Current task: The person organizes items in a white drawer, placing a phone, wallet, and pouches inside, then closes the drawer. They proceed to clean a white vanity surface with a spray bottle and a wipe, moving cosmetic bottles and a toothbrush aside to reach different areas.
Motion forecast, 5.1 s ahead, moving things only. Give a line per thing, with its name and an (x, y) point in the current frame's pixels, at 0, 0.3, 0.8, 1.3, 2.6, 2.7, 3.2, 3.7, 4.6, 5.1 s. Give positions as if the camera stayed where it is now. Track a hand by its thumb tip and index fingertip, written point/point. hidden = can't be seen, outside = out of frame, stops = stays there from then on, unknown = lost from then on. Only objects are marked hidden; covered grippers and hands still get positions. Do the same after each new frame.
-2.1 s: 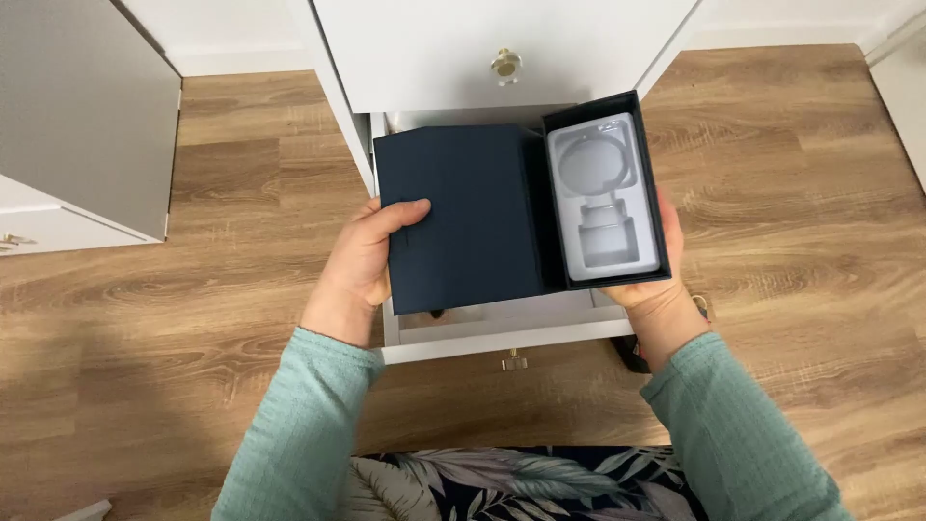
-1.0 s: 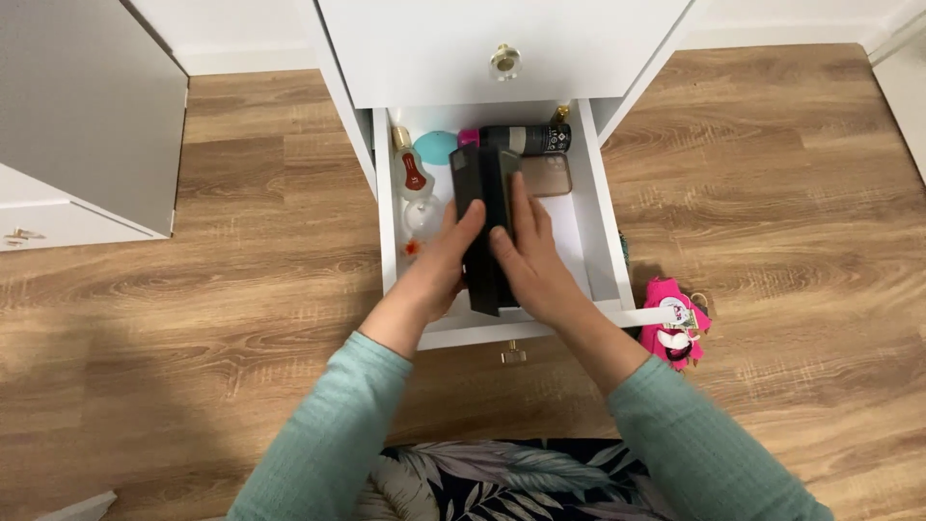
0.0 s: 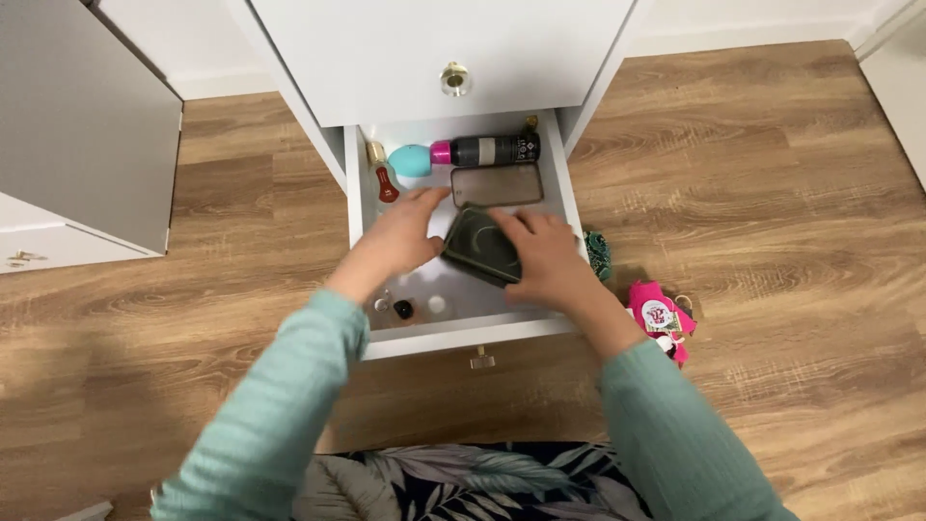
black phone box: (489, 246) (517, 224) (515, 231) (515, 231) (515, 231) (515, 231) (502, 172) stops
clear phone case: (496, 185) (496, 185) (508, 177) (512, 179) (511, 259) (506, 261) (492, 260) stops
left hand: (441, 242)/(446, 190) (476, 278)/(491, 211) (472, 200)/(481, 164) (494, 226)/(463, 181) (487, 299)/(494, 236) (494, 263)/(484, 239) (483, 226)/(479, 220) (480, 195)/(478, 189) (482, 201)/(481, 197) (475, 200)/(473, 165)
right hand: (508, 292)/(491, 214) (521, 281)/(491, 242) (522, 280)/(516, 277) (515, 274)/(517, 275) (525, 276)/(532, 289) stops

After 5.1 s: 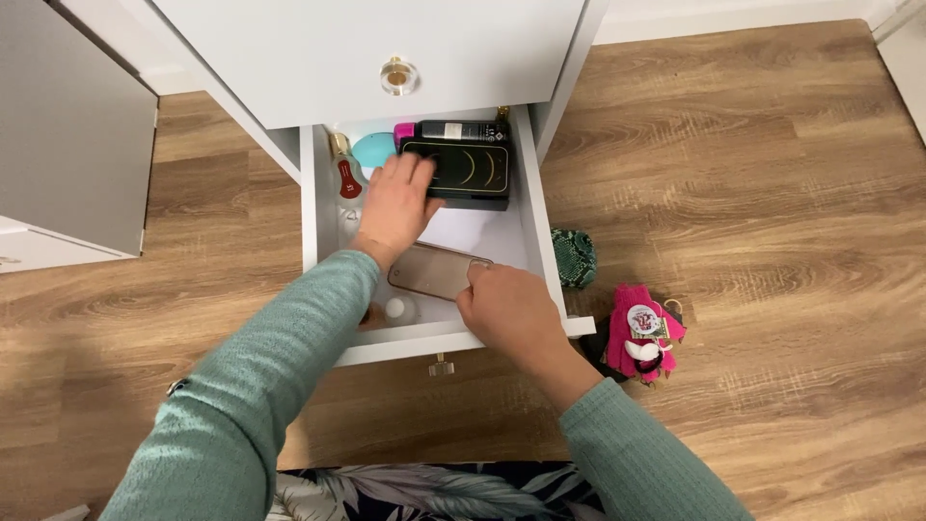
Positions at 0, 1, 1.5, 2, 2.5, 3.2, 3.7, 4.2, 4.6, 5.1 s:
clear phone case: (437, 272) (464, 188) (468, 156) (468, 155) (445, 230) (472, 212) (475, 212) (488, 201) (482, 211) (446, 210)
white phone-shaped insert: hidden hidden hidden hidden hidden hidden (450, 202) (467, 192) (469, 196) (444, 204)
left hand: (436, 204)/(431, 168) (452, 223)/(469, 164) (442, 198)/(421, 129) (447, 202)/(451, 135) (425, 225)/(440, 214) (409, 255)/(399, 226) (450, 247)/(438, 226) (499, 238)/(476, 209) (474, 244)/(480, 210) (447, 220)/(447, 216)
right hand: (473, 292)/(482, 299) (470, 285)/(479, 294) (471, 278)/(479, 289) (471, 276)/(479, 286) (488, 249)/(491, 215) (507, 236)/(508, 231) (502, 231)/(500, 214) (512, 213)/(492, 214) (516, 198)/(489, 211) (492, 221)/(486, 214)

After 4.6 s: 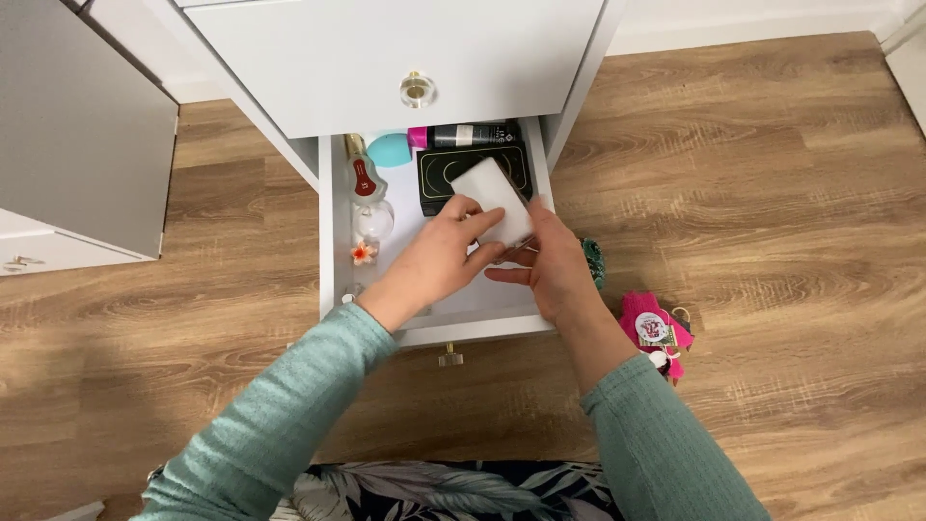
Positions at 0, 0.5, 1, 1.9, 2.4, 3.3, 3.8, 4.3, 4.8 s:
black phone box: (463, 171) (463, 171) (463, 171) (463, 171) (463, 171) (463, 171) (472, 205) (471, 180) (478, 165)
clear phone case: (505, 214) (471, 213) (464, 240) (480, 179) (478, 189) (478, 189) (479, 193) (479, 166) (481, 152)
white phone-shaped insert: (492, 200) (467, 207) (464, 234) (480, 174) (477, 186) (477, 186) (479, 190) (481, 163) (484, 149)
black spray can with pink cap: (464, 135) (464, 135) (464, 135) (464, 135) (469, 146) (465, 287) (484, 311) stops
left hand: (493, 246)/(500, 213) (468, 223)/(466, 219) (434, 210)/(425, 210) (443, 158)/(429, 157) (421, 154)/(435, 132) (424, 297)/(424, 275) (457, 236)/(450, 208) (464, 202)/(464, 148) (470, 188)/(460, 129)
right hand: (535, 202)/(508, 215) (511, 225)/(505, 217) (494, 253)/(494, 225) (476, 276)/(485, 275) (476, 277)/(482, 284) (534, 260)/(526, 235) (523, 262)/(508, 249) (513, 261)/(497, 254) (510, 261)/(496, 259)

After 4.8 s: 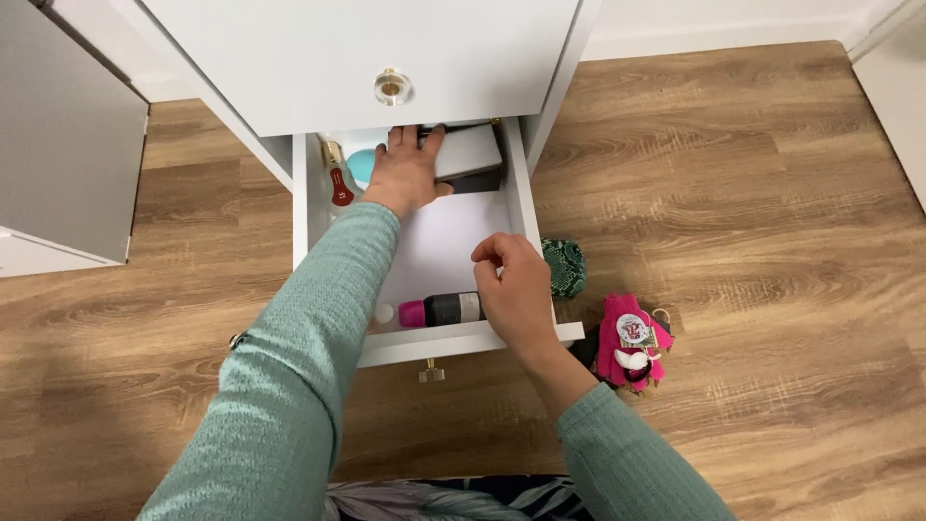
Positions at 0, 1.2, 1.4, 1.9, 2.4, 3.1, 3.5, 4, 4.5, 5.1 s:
black phone box: (456, 166) (459, 162) (461, 162) (448, 188) stops
clear phone case: (460, 153) (466, 150) (468, 150) (459, 151) (459, 151) (447, 182) (442, 187) (414, 154) (437, 155) (437, 155)
white phone-shaped insert: (463, 151) (469, 147) (471, 147) (459, 149) (459, 149) (442, 182) (432, 188) hidden hidden hidden
teal silicone brush cleaner: (363, 165) (363, 165) (363, 165) (363, 165) (363, 165) (363, 165) (363, 165) (363, 165) (363, 165) (347, 212)
white drawer: (418, 243) (418, 243) (418, 243) (418, 243) (417, 248) (414, 269) (406, 272) stops
left hand: (449, 190)/(438, 130) (461, 186)/(442, 133) (468, 185)/(458, 127) (443, 234)/(435, 195) (472, 349)/(477, 327) (477, 401)/(473, 391) (479, 407)/(468, 399) (476, 413)/(464, 406) (479, 411)/(474, 398) (471, 412)/(459, 397)
right hand: (488, 264)/(474, 261) (485, 262)/(472, 261) (482, 259)/(472, 259) (483, 258)/(472, 261) (652, 227)/(646, 206) (486, 204)/(475, 184) (473, 213)/(459, 180) (453, 162)/(433, 147) (394, 191)/(381, 185) (372, 195)/(377, 206)

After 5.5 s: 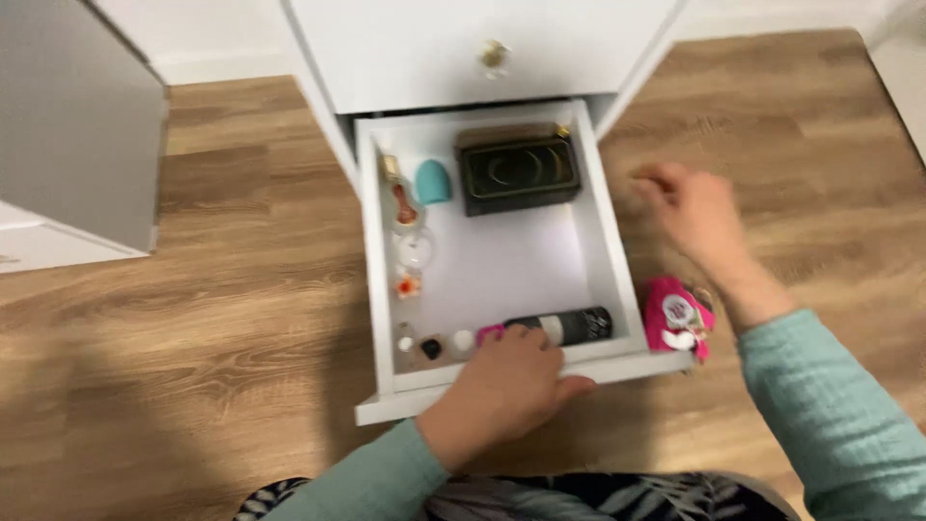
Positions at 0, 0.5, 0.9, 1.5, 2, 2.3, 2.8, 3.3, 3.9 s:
pink gloves with tags: (677, 317) (677, 317) (679, 316) (599, 350) (583, 386) stops
black jewelry case: (670, 332) (670, 332) (670, 332) (670, 332) (696, 317) (709, 320) (758, 284) (569, 246) (512, 262)
left hand: (591, 387)/(547, 373) (599, 394)/(567, 359) (599, 389)/(572, 347) (614, 383)/(584, 329) (613, 383)/(583, 333) (616, 386)/(584, 337) (625, 383)/(581, 346) (535, 207)/(492, 189) (511, 224)/(427, 201)
right hand: (642, 185)/(632, 180) (696, 326)/(727, 325) (661, 307)/(711, 296) (618, 377)/(631, 348) (685, 292)/(728, 322) (661, 303)/(713, 297) (732, 292)/(771, 261) (559, 289)/(551, 167) (506, 297)/(514, 251)

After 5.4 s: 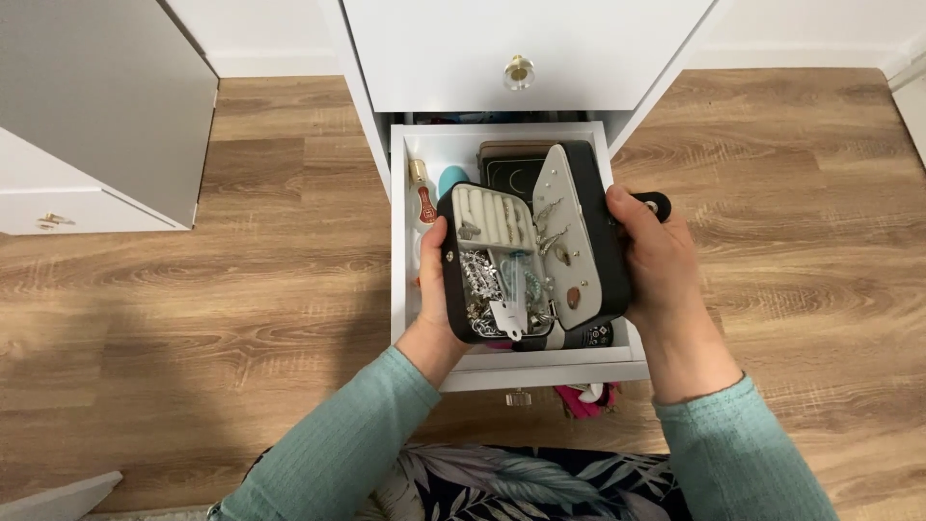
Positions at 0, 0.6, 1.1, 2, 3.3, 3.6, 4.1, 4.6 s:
black jewelry case: (538, 253) (496, 259) (478, 246) (503, 244) (511, 244) (567, 219) (538, 250) (536, 235)
left hand: (443, 216)/(504, 213) (452, 218)/(518, 233) (462, 207)/(498, 218) (487, 223)/(484, 210) (511, 233)/(476, 198) (445, 208)/(421, 189) (450, 221)/(439, 201) (463, 231)/(458, 211)
right hand: (601, 182)/(612, 225) (487, 252)/(510, 269) (482, 311)/(497, 213) (564, 237)/(555, 229) (531, 283)/(546, 208) (585, 262)/(601, 197) (557, 273)/(543, 245) (559, 273)/(549, 243)

